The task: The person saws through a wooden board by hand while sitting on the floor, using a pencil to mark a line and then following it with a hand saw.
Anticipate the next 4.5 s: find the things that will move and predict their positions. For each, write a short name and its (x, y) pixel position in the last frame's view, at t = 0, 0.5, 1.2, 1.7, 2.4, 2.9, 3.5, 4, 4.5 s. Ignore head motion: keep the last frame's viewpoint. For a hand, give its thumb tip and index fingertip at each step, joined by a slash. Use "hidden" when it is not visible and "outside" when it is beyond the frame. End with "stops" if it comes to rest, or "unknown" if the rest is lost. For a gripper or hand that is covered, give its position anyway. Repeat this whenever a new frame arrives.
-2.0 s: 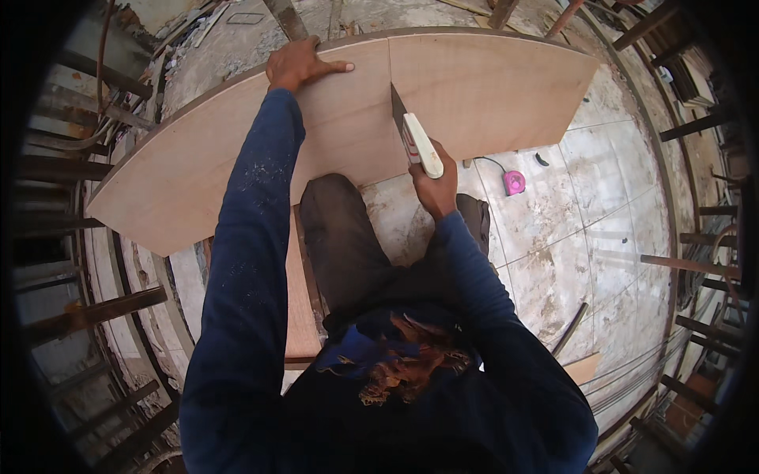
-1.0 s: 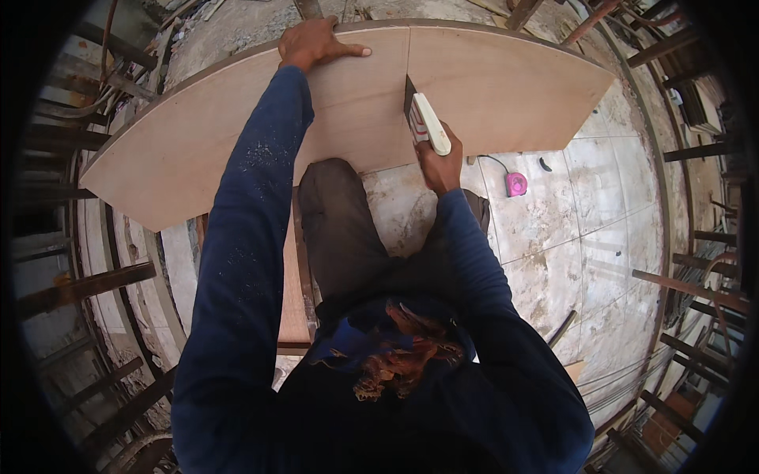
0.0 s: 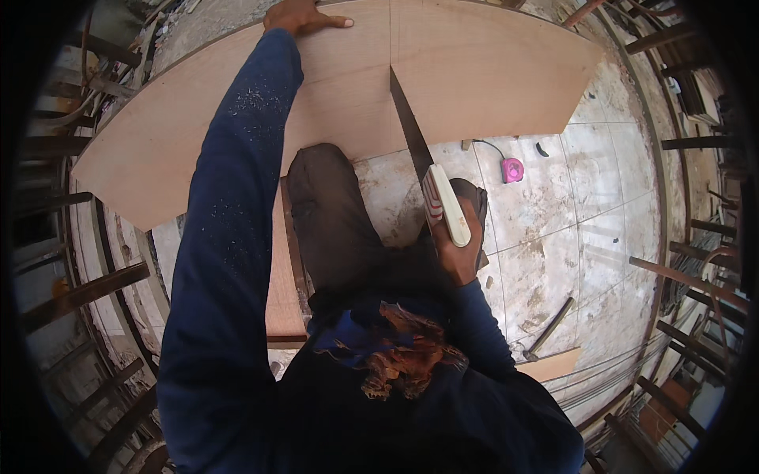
long framed plywood panel: (346, 78) (341, 84) (352, 79) (358, 78) (345, 82) (336, 84) (332, 110) (335, 94) (335, 86)
hand saw with flag-patterned handle: (425, 160) (426, 147) (413, 94) (416, 90) (422, 166) (418, 158) (427, 182) stops
right hand: (443, 219)/(446, 200) (445, 201)/(447, 181) (420, 135)/(425, 120) (421, 130)/(427, 118) (442, 220)/(447, 203) (436, 206)/(441, 189) (445, 230)/(448, 211) (445, 235)/(449, 214) (447, 242)/(450, 217)

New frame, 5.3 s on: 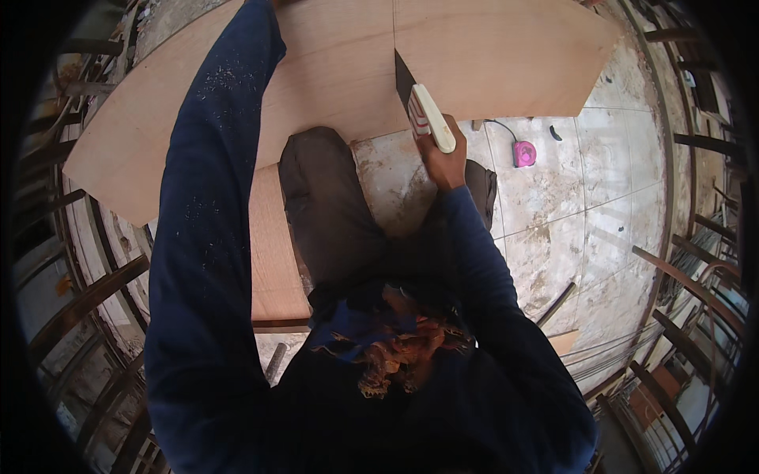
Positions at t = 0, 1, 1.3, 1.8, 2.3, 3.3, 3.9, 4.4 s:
hand saw with flag-patterned handle: (417, 102) (416, 114) (422, 138) (419, 134) (417, 130) (411, 111) (406, 107) (411, 116)
right hand: (427, 142)/(432, 124) (425, 153)/(430, 135) (445, 189)/(448, 171) (436, 181)/(439, 163) (431, 183)/(436, 164) (424, 153)/(427, 137) (418, 150)/(422, 133) (420, 159)/(425, 142)

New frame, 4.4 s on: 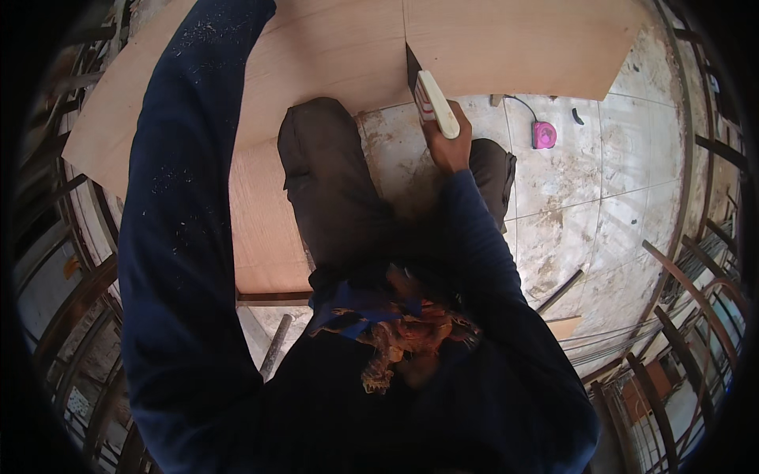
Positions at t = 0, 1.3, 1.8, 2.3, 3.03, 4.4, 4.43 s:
long framed plywood panel: (344, 32) (346, 11) (346, 17) (342, 45) (334, 15) (336, 24) (336, 23)
hand saw with flag-patterned handle: (423, 90) (577, 264) (550, 231) (576, 256) (554, 212) (563, 214) (563, 214)
small wooden block: hidden (498, 229) (498, 229) (498, 229) (498, 229) (543, 242) (552, 241)
left hand: outside outside outside outside (320, 63)/(314, 54) (323, 84)/(335, 96) (321, 83)/(334, 95)
right hand: (432, 138)/(437, 119) (556, 343)/(560, 341) (530, 295)/(533, 292) (549, 293)/(561, 288) (504, 227)/(516, 222) (540, 235)/(547, 241) (550, 236)/(556, 239)

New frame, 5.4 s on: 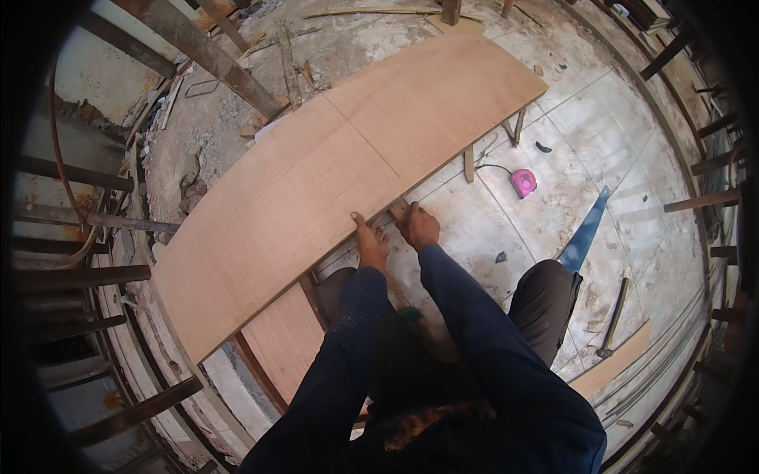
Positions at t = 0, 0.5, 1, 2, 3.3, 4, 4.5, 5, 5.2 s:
long framed plywood panel: (334, 168) (335, 172) (337, 165) (359, 197) (360, 210) (363, 206) (370, 206) (323, 135) (333, 139)
small wooden block: (401, 212) (444, 261) stops
left hand: (351, 212)/(366, 215) (348, 215)/(362, 220) (352, 211)/(361, 210) (371, 248)/(383, 250) (380, 259)/(384, 261) (375, 250)/(380, 254) (372, 245)/(374, 247) (312, 159)/(271, 117) (304, 154)/(273, 115)
right hand: (398, 222)/(414, 211) (419, 260)/(431, 234) (429, 268)/(438, 246) (431, 269)/(442, 246) (417, 265)/(435, 253) (462, 210)/(455, 211) (489, 188)/(486, 200) (431, 67)/(445, 91) (435, 108)/(444, 121)

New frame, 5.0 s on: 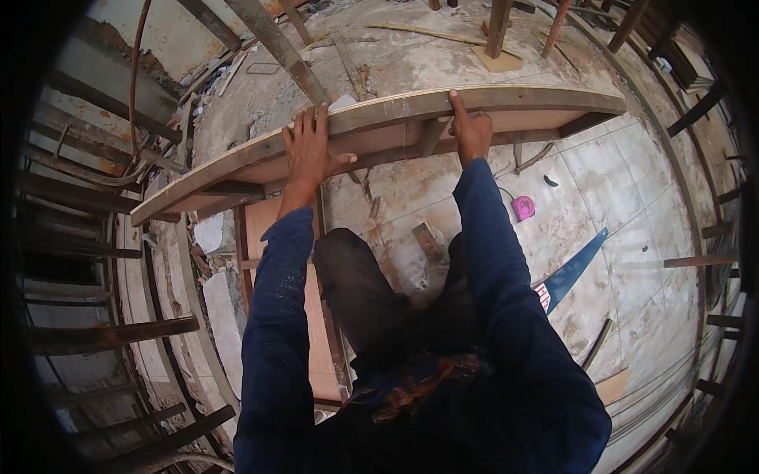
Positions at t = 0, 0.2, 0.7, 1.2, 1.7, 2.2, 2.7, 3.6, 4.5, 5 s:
long framed plywood panel: (362, 133) (368, 137) (371, 124) (372, 119) (384, 114) (396, 102) (407, 106) (387, 116) (322, 144) (324, 138)
small wooden block: (428, 242) (428, 242) (424, 235) (429, 170) (437, 189) (441, 200) (430, 187) (409, 179) stops
short framed plywood panel: (267, 261) (267, 261) (267, 261) (267, 261) (267, 261) (267, 261) (267, 261) (267, 261) (267, 261) (276, 310)
left hand: (350, 148)/(327, 111) (344, 144)/(328, 110) (326, 126)/(320, 101) (316, 121)/(313, 97) (320, 123)/(310, 97) (356, 110)/(356, 75) (340, 113)/(347, 81) (357, 122)/(359, 90) (361, 283)/(327, 276) (352, 323)/(344, 316)
right hand: (453, 96)/(464, 117) (452, 129)/(460, 142) (424, 258)/(437, 233) (425, 197)/(439, 186) (429, 217)/(444, 209) (434, 230)/(449, 219) (417, 206)/(433, 196) (434, 218)/(447, 215) (395, 106)/(393, 72) (409, 93)/(393, 67)

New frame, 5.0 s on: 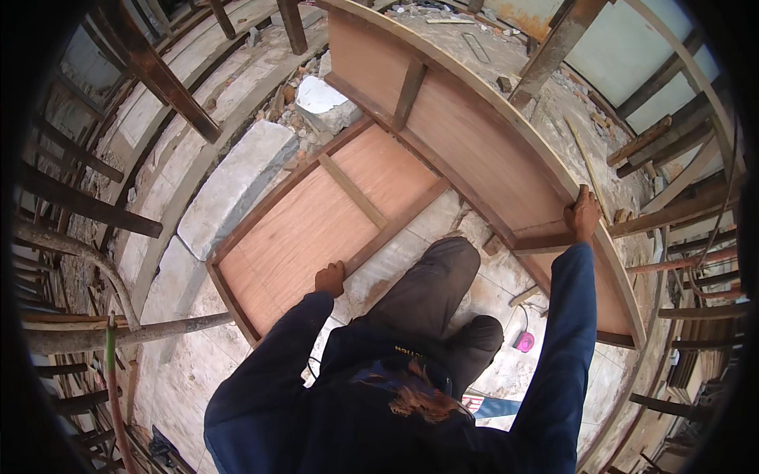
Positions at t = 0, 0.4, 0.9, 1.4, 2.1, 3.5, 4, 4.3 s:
long framed plywood panel: (492, 156) (499, 164) (527, 188) (538, 194) (536, 208) (515, 238) (534, 204) (533, 195)
hand saw with flag-patterned handle: (493, 408) (493, 408) (493, 408) (493, 408) (492, 402) (483, 402) (537, 410) (567, 356)
short framed plywood panel: (323, 219) (332, 222) (411, 258) stops
left hand: (339, 281)/(339, 269) (340, 294)/(336, 278) (484, 194)/(500, 167) (551, 181)/(550, 145) (539, 196)/(544, 161) (484, 249)/(507, 224) (539, 201)/(558, 174) (565, 198)/(559, 162)
right hand: (570, 209)/(582, 185) (573, 201)/(582, 181) (570, 218)/(586, 186) (470, 360)/(472, 361) (428, 388)/(448, 397) (443, 385)/(455, 394) (509, 419)/(507, 419) (519, 393)/(524, 392)

